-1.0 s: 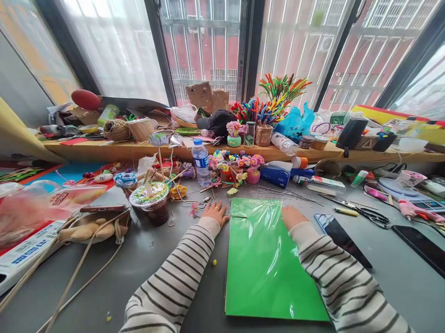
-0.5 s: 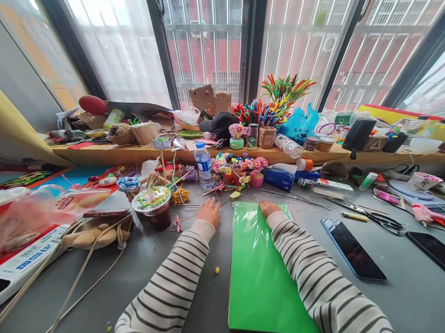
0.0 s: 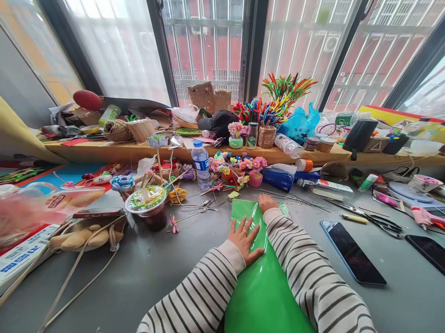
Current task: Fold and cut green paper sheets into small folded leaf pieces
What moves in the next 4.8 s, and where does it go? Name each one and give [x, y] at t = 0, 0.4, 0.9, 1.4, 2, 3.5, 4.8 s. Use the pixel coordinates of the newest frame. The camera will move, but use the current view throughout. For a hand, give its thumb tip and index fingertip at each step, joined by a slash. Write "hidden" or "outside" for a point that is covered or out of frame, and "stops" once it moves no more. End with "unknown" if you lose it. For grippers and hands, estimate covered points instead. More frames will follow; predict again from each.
green paper sheet: hidden hidden hidden hidden [276, 263] [270, 227] [269, 172]
plastic-wrapped pack of green paper: [264, 265] [269, 265] [269, 266] [270, 267] [272, 267] [271, 278] [269, 264]

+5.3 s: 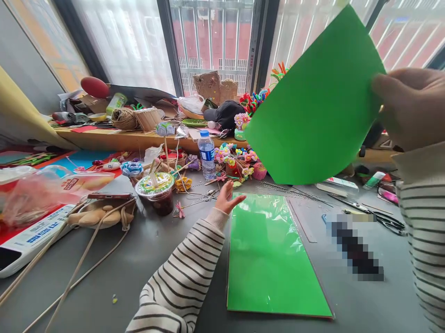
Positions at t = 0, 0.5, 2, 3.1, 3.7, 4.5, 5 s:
green paper sheet: [285, 177] [298, 192] [253, 240] [248, 232] [251, 230] stops
left hand: [245, 196]/[233, 181] [250, 194]/[245, 191] [245, 249]/[238, 211] [252, 262]/[257, 234] [247, 262]/[255, 237] [241, 261]/[252, 240] [239, 261]/[250, 241]

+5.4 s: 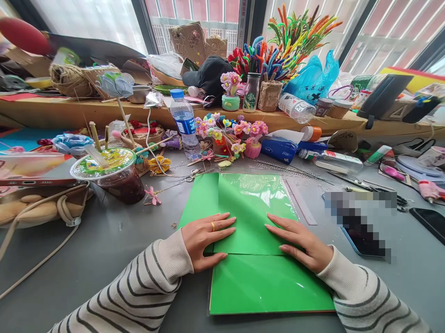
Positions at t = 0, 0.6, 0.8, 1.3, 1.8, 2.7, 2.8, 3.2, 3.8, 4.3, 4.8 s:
green paper sheet: [240, 220] [238, 222] [237, 221] [235, 220] [236, 219] [236, 219] [235, 219] [237, 220] [246, 234] [246, 265] [254, 273]
left hand: [223, 256]/[238, 231] [260, 240]/[270, 215] [265, 243]/[274, 216] unknown
right hand: [283, 247]/[267, 227] [281, 247]/[267, 227] [283, 246]/[268, 227] [294, 242]/[282, 224] [291, 244]/[281, 224] [313, 259]/[298, 242] [312, 258]/[298, 242] [317, 251]/[304, 237] [316, 168]/[307, 166] [259, 201]/[259, 203] [253, 214]/[260, 224]

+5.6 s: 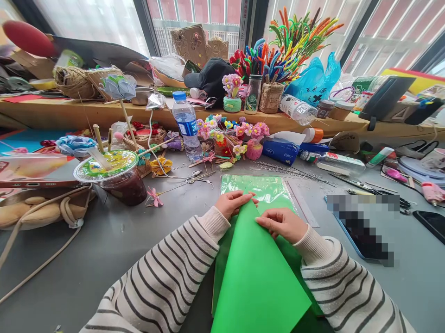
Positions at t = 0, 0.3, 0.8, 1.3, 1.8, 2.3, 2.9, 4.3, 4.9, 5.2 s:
left hand: [254, 196]/[255, 195] [254, 197]/[255, 196] [255, 198]/[256, 197] [252, 196]/[255, 196] [248, 193]/[253, 195] [253, 195]/[254, 196] [249, 194]/[252, 195] [261, 210]/[253, 216] [255, 203]/[249, 206] [255, 203]/[248, 207]
right hand: [256, 221]/[263, 230] [257, 223]/[264, 231] [258, 224]/[265, 233] [257, 226]/[265, 233] [258, 229]/[265, 234] [258, 231]/[266, 235] [258, 233]/[266, 235] [264, 228]/[271, 233] [267, 236]/[275, 238] [267, 235]/[275, 239]

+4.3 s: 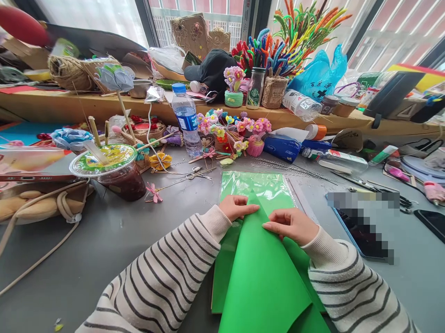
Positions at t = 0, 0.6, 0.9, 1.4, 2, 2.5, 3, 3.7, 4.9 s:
green paper sheet: [266, 273] [265, 270] [265, 270] [263, 267] [264, 264] [262, 260] [261, 254] [263, 248] [263, 238]
left hand: [261, 208]/[254, 213] [256, 200]/[249, 204] [255, 200]/[248, 204] [257, 201]/[252, 207] [258, 205]/[242, 211] [256, 203]/[243, 212] [254, 206]/[243, 211] [253, 209]/[240, 213] [244, 215]/[234, 215]
right hand: [264, 226]/[272, 230] [268, 233]/[276, 236] [268, 233]/[276, 236] [269, 226]/[276, 230] [272, 217]/[277, 221] [275, 211]/[279, 216] [279, 206]/[282, 210] [289, 202]/[289, 206] [295, 197]/[295, 200]

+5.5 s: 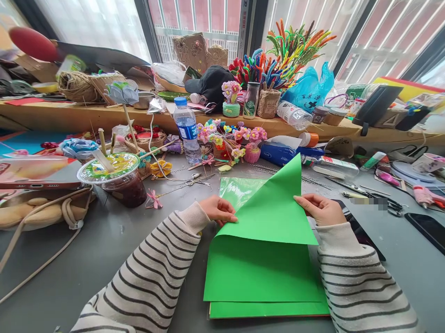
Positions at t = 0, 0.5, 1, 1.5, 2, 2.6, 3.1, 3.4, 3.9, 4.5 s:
green paper sheet: [266, 238] [267, 235] [265, 231] [260, 215] [259, 218] [260, 211] [259, 212] [260, 210] [260, 210] [264, 207]
left hand: [238, 222]/[232, 219] [236, 224]/[233, 217] [236, 219]/[230, 216] [231, 207]/[225, 206] [233, 209]/[234, 209] [234, 208]/[234, 205] [235, 208]/[234, 205] [234, 208]/[235, 208] [234, 210]/[234, 206] [231, 204]/[224, 204]
right hand: [295, 198]/[297, 200] [297, 197]/[299, 198] [297, 196]/[299, 198] [292, 203]/[291, 202] [290, 203]/[289, 203] [287, 206]/[288, 209] [288, 205]/[288, 208] [290, 205]/[289, 206] [290, 205]/[289, 207] [291, 202]/[293, 207]

